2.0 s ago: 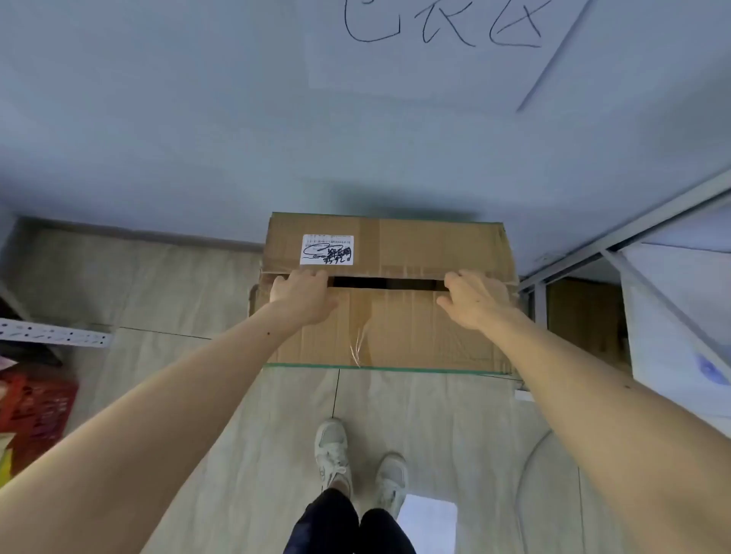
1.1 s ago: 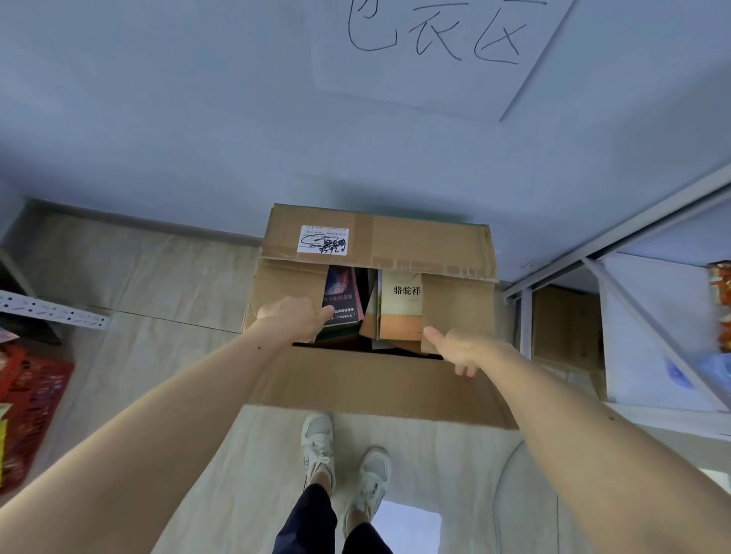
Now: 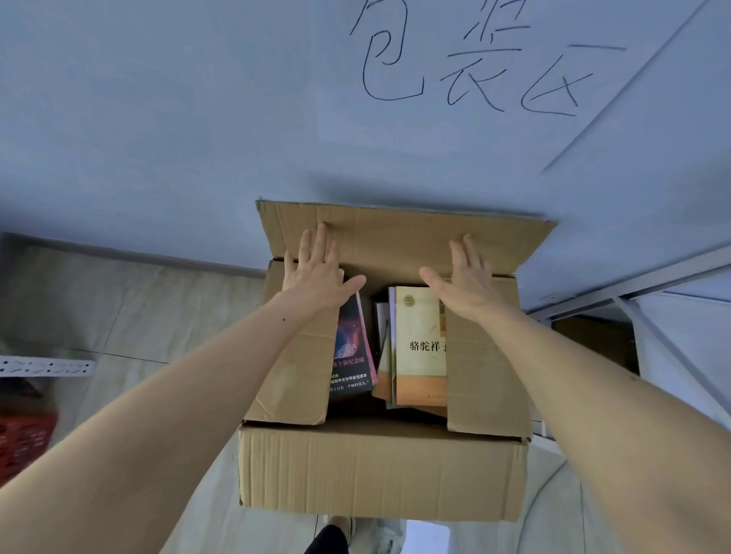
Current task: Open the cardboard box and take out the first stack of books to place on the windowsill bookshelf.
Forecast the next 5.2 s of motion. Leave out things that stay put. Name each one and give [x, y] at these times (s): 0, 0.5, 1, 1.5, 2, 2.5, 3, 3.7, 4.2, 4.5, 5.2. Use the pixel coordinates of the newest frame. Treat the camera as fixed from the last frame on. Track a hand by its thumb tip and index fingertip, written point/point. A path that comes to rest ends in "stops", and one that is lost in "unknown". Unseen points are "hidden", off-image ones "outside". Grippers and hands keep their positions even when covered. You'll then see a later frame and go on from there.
brown cardboard box: [388, 352] [389, 355] [388, 348] [389, 349] [389, 350] [405, 348] stops
book stack with black nebula cover: [351, 340] [351, 340] [351, 340] [351, 340] [351, 340] [323, 343] [329, 341] [333, 341] [328, 337] [225, 334] hidden
left hand: [361, 275]/[331, 236] [369, 298]/[347, 267] [365, 341]/[337, 303] [297, 400]/[271, 346] [306, 392]/[276, 354] [317, 365]/[291, 365] [331, 366]/[312, 366] [338, 364]/[299, 365] [333, 374]/[318, 358] [228, 403]/[213, 374] unknown
right hand: [423, 270]/[452, 240] [418, 284]/[439, 267] [420, 337]/[454, 332] [497, 400]/[516, 357] [488, 403]/[501, 372] [335, 333]/[360, 322] [333, 313]/[356, 323] [339, 314]/[355, 325] [329, 300]/[361, 312] [185, 281]/[259, 291] unknown

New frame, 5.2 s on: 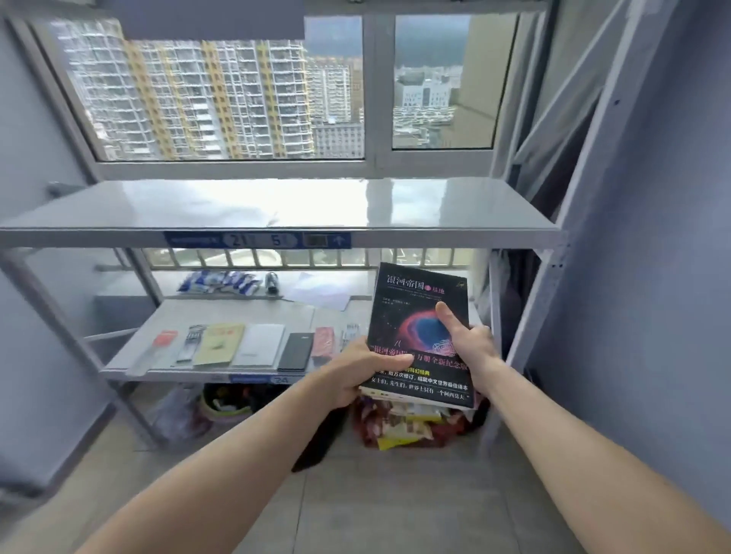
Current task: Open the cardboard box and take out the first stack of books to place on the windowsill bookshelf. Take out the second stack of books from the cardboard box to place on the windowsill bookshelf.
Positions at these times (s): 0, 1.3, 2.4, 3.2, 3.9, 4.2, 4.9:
book stack with black nebula cover: [419, 335] [80, 156] [103, 178] [102, 185] stops
left hand: [414, 369]/[412, 357] [78, 186]/[68, 163] [92, 178]/[84, 184] [113, 166]/[103, 162] [228, 221]/[226, 213] [289, 309]/[281, 287] outside
right hand: [432, 301]/[441, 335] [84, 144]/[103, 147] [107, 161]/[128, 176] [130, 168]/[148, 175] [251, 240]/[248, 238] [301, 369]/[301, 367] outside

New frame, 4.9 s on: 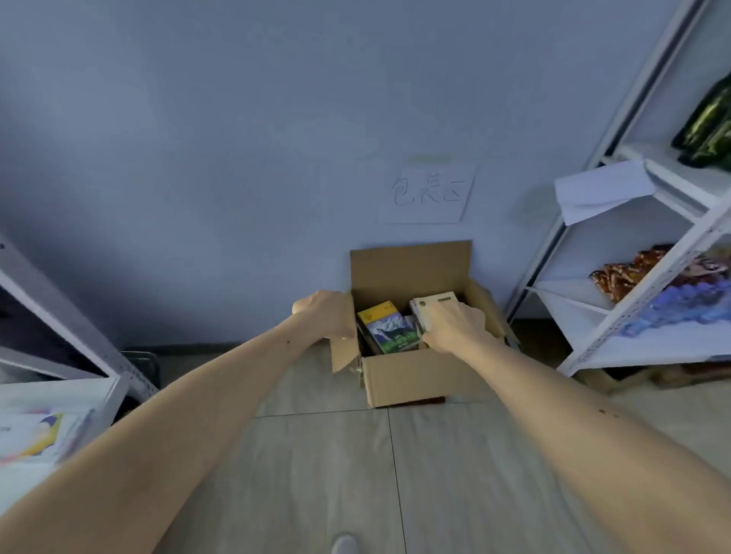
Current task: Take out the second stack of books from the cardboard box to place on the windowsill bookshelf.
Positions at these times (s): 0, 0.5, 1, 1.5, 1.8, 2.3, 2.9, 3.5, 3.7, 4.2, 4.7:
book stack with yellow wolf cover: [387, 328] [387, 328] [389, 328] [389, 333] [392, 328] [381, 271] [207, 266] hidden hidden hidden hidden
left hand: [354, 327]/[343, 314] [406, 296]/[388, 287] [393, 337]/[368, 327] [397, 341]/[374, 346] [400, 331]/[373, 337] [393, 284]/[367, 282] [240, 302]/[179, 301] unknown
right hand: [432, 329]/[435, 326] [444, 291]/[446, 279] [405, 316]/[409, 309] [389, 314]/[398, 326] [391, 306]/[403, 321] [377, 242]/[381, 258] [164, 220]/[178, 247] unknown

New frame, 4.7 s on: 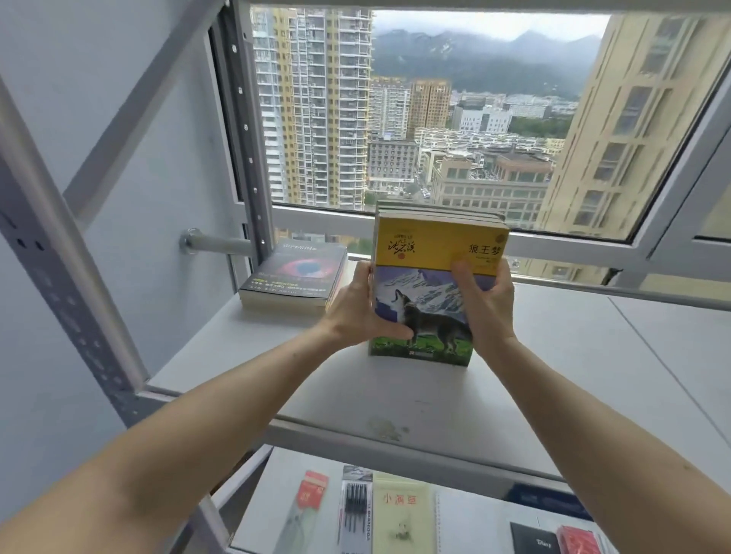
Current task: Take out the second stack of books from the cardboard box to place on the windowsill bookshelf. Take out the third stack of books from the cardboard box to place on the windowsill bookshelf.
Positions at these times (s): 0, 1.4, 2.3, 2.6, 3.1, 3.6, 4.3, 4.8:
book stack with yellow wolf cover: [432, 286] [396, 283] [405, 289] stops
left hand: [409, 336]/[380, 274] [395, 284]/[367, 265] outside unknown
right hand: [453, 260]/[468, 253] [409, 261]/[432, 272] outside unknown

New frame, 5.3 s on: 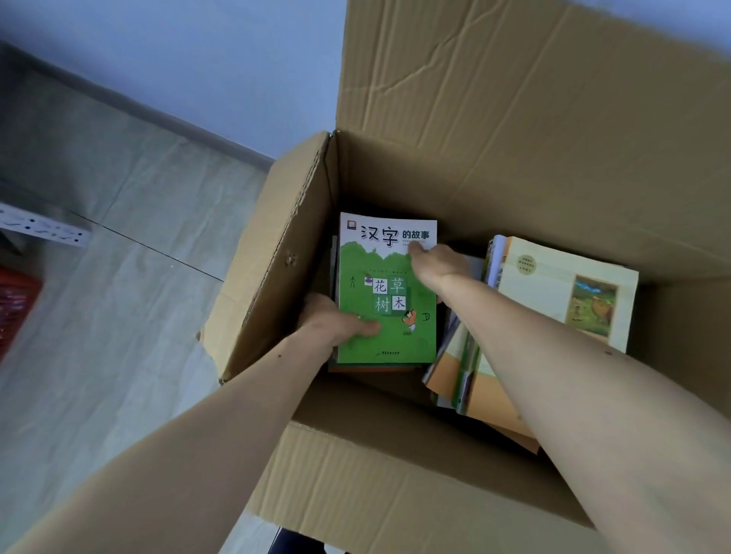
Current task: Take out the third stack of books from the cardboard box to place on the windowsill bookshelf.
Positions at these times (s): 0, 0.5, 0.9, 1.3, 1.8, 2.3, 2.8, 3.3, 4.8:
book stack with bright green cover: [387, 290] [404, 268] [208, 68] hidden hidden hidden hidden hidden hidden
left hand: [381, 329]/[347, 312] [396, 327]/[369, 294] unknown
right hand: [414, 238]/[423, 263] [423, 188]/[455, 236] unknown

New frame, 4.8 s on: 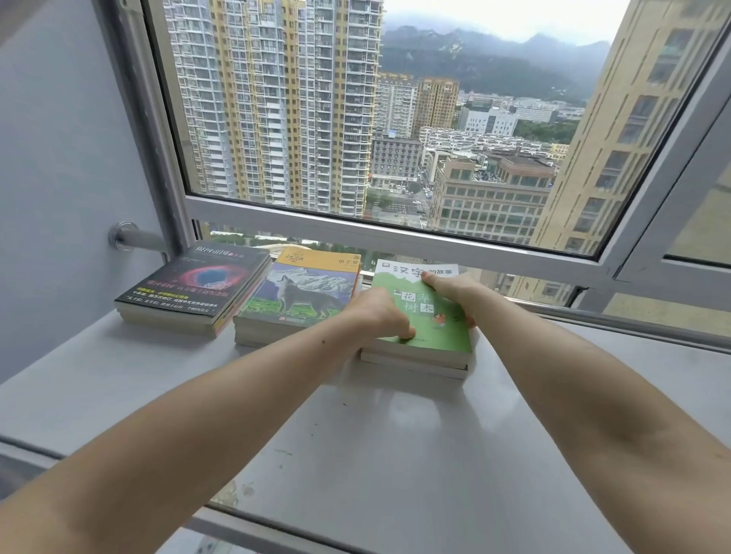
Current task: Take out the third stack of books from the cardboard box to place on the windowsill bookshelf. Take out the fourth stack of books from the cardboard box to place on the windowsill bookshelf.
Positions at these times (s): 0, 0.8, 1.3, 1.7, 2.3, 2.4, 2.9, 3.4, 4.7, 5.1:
left hand: [412, 328]/[388, 317] [497, 346]/[498, 307] outside unknown
right hand: [415, 273]/[450, 295] [552, 371]/[571, 345] outside unknown

